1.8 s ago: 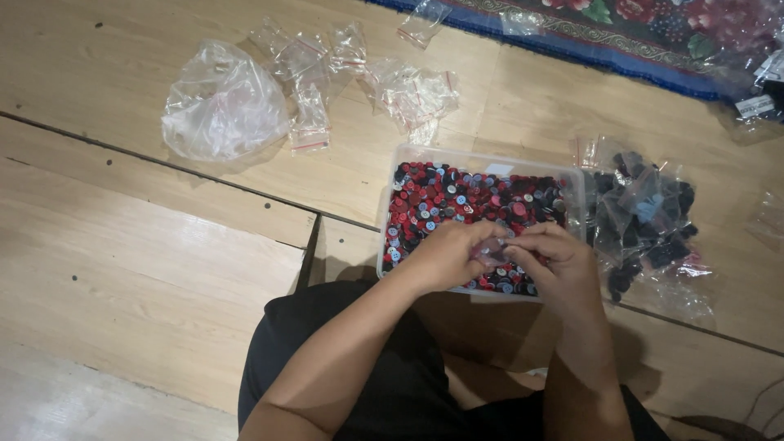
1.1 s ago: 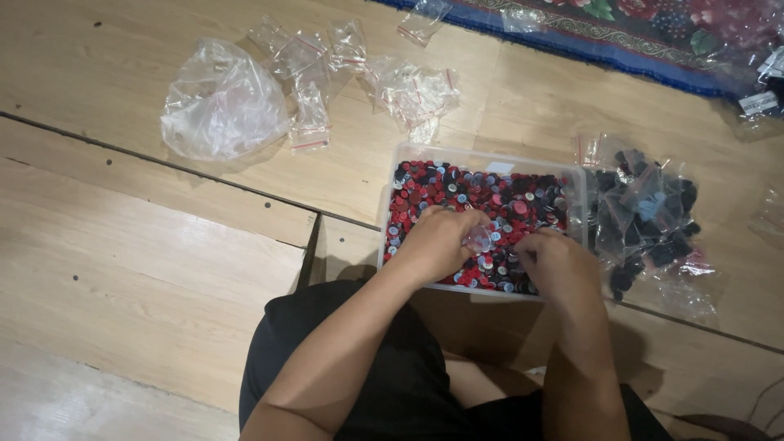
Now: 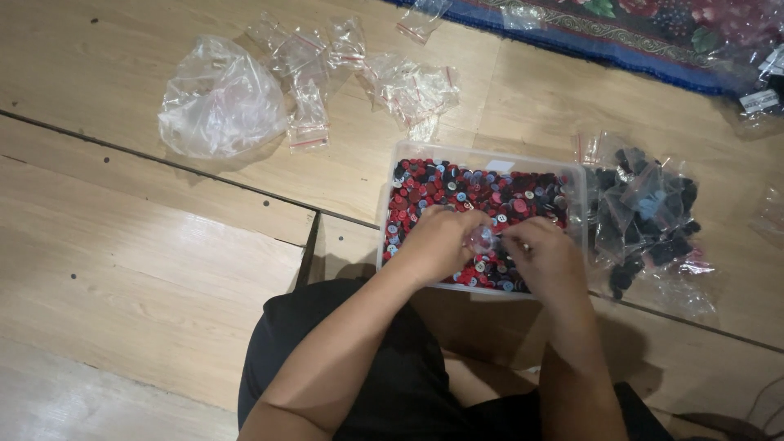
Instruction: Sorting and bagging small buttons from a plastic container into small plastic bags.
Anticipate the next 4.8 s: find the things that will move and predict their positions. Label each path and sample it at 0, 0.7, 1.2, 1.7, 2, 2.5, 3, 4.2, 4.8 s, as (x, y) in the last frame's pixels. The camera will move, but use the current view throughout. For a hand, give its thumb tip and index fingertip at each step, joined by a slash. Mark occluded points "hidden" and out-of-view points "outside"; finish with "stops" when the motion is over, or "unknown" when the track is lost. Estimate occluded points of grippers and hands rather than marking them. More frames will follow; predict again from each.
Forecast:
small clear zip bag: (481, 240) (478, 240) (468, 229) (462, 220) (466, 226) (470, 235) (465, 225) (480, 235) (483, 244)
left hand: (473, 251)/(490, 222) (470, 248)/(485, 225) (457, 241)/(473, 217) (454, 231)/(464, 207) (454, 237)/(469, 212) (462, 250)/(475, 225) (456, 237)/(469, 211) (470, 247)/(488, 222) (474, 257)/(490, 229)
right hand: (509, 246)/(504, 239) (506, 236)/(502, 229) (506, 260)/(505, 248) (478, 270)/(472, 260) (487, 263)/(480, 260) (515, 245)/(509, 230) (484, 268)/(477, 262) (510, 258)/(502, 250) (530, 246)/(522, 241)

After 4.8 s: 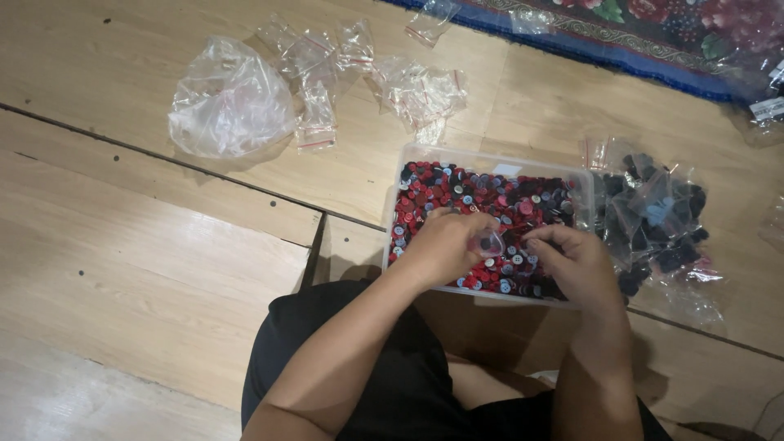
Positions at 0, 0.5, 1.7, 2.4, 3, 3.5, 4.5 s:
left hand: (478, 257)/(494, 230) (482, 255)/(500, 226) (469, 251)/(487, 220) (467, 245)/(484, 217) (474, 252)/(491, 222) (469, 249)/(487, 220) (477, 252)/(494, 225)
right hand: (534, 246)/(526, 242) (540, 249)/(532, 238) (491, 275)/(484, 271) (501, 266)/(498, 262) (513, 241)/(510, 234) (515, 234)/(508, 227) (538, 252)/(531, 242)

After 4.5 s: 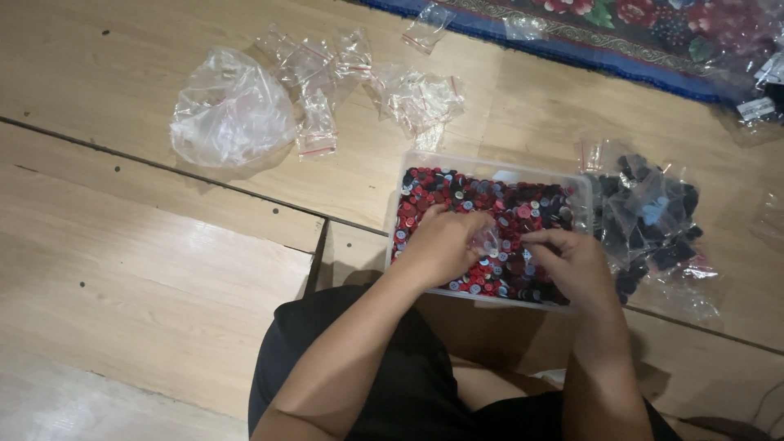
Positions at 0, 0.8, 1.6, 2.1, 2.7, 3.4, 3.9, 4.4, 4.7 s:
small clear zip bag: (485, 243) (499, 256) (478, 231) (494, 251) (470, 223) (443, 191) (456, 195) (462, 204) (463, 208)
left hand: (475, 254)/(491, 228) (492, 272)/(509, 241) (474, 248)/(484, 217) (486, 264)/(502, 233) (466, 239)/(477, 205) (437, 211)/(444, 174) (450, 215)/(459, 178) (455, 220)/(466, 185) (454, 222)/(467, 189)
right hand: (534, 254)/(527, 244) (542, 251)/(540, 242) (497, 258)/(494, 252) (517, 252)/(513, 240) (477, 263)/(474, 261) (454, 277)/(436, 251) (486, 254)/(487, 254) (481, 252)/(480, 248) (486, 255)/(488, 250)

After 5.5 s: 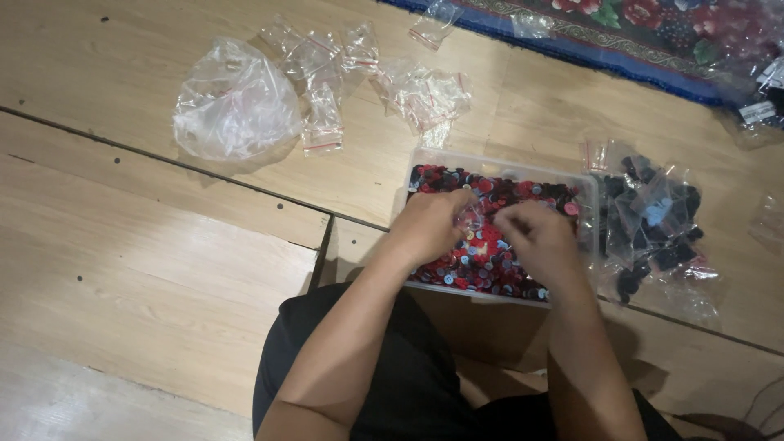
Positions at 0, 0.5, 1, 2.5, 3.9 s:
small clear zip bag: (469, 217) (454, 189) (489, 232) (483, 241) (465, 216)
left hand: (458, 232)/(473, 204) (446, 208)/(457, 175) (479, 243)/(494, 217) (474, 253)/(491, 225) (453, 232)/(470, 200)
right hand: (497, 227)/(495, 222) (455, 236)/(445, 221) (536, 240)/(525, 228) (520, 245)/(513, 239) (478, 266)/(472, 260)

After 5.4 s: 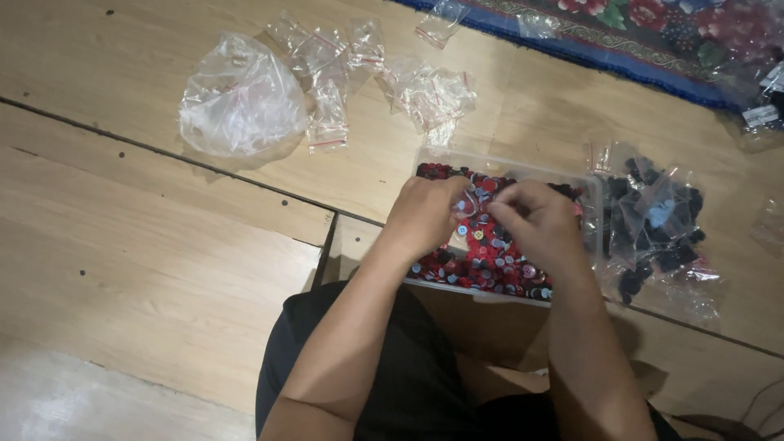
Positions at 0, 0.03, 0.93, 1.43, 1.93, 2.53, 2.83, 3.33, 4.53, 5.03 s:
small clear zip bag: (464, 205) (465, 205) (467, 204) (479, 221) (491, 243) (482, 232) (474, 228) (479, 235) (472, 216) (470, 215)
left hand: (447, 219)/(465, 188) (448, 219)/(466, 189) (459, 218)/(471, 184) (468, 237)/(480, 204) (479, 255)/(497, 226) (469, 246)/(486, 212) (462, 240)/(478, 208) (467, 250)/(482, 223) (454, 230)/(469, 198) (454, 229)/(466, 199)
right hand: (493, 212)/(491, 208) (491, 211)/(487, 206) (554, 259)/(539, 238) (502, 251)/(501, 253) (533, 256)/(527, 241) (512, 250)/(505, 252) (493, 259)/(493, 257) (512, 237)/(508, 234) (498, 217)/(490, 212) (500, 213)/(497, 209)

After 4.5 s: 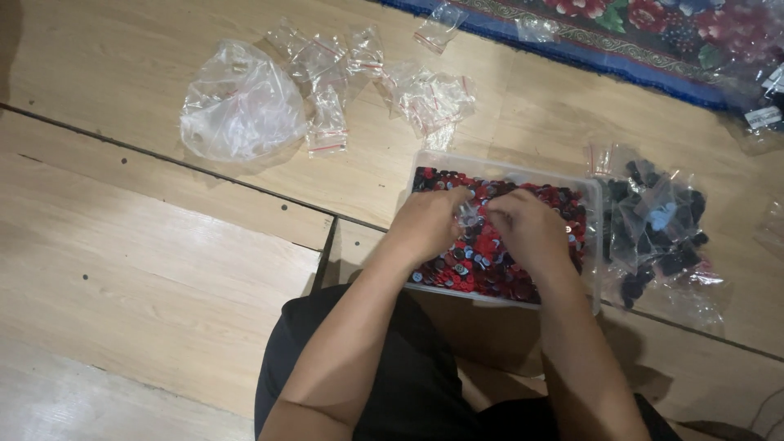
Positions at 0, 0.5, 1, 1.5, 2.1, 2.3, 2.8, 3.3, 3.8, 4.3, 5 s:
small clear zip bag: (468, 216) (466, 215) (465, 214) (466, 215) (463, 214) (465, 215) (448, 196) (455, 201) (480, 222) (501, 250) (508, 259)
left hand: (451, 231)/(465, 198) (451, 229)/(463, 199) (449, 229)/(463, 197) (450, 231)/(464, 199) (452, 228)/(461, 192) (452, 229)/(463, 196) (448, 199)/(462, 168) (454, 214)/(469, 181) (470, 240)/(494, 206) (503, 264)/(518, 236) (501, 254)/(506, 251)
right hand: (495, 217)/(486, 212) (497, 212)/(494, 209) (483, 236)/(478, 228) (486, 208)/(482, 209) (485, 228)/(478, 226) (495, 206)/(491, 203) (459, 231)/(456, 226) (491, 214)/(488, 217) (509, 224)/(505, 224) (522, 265)/(525, 259) (517, 260)/(517, 258)

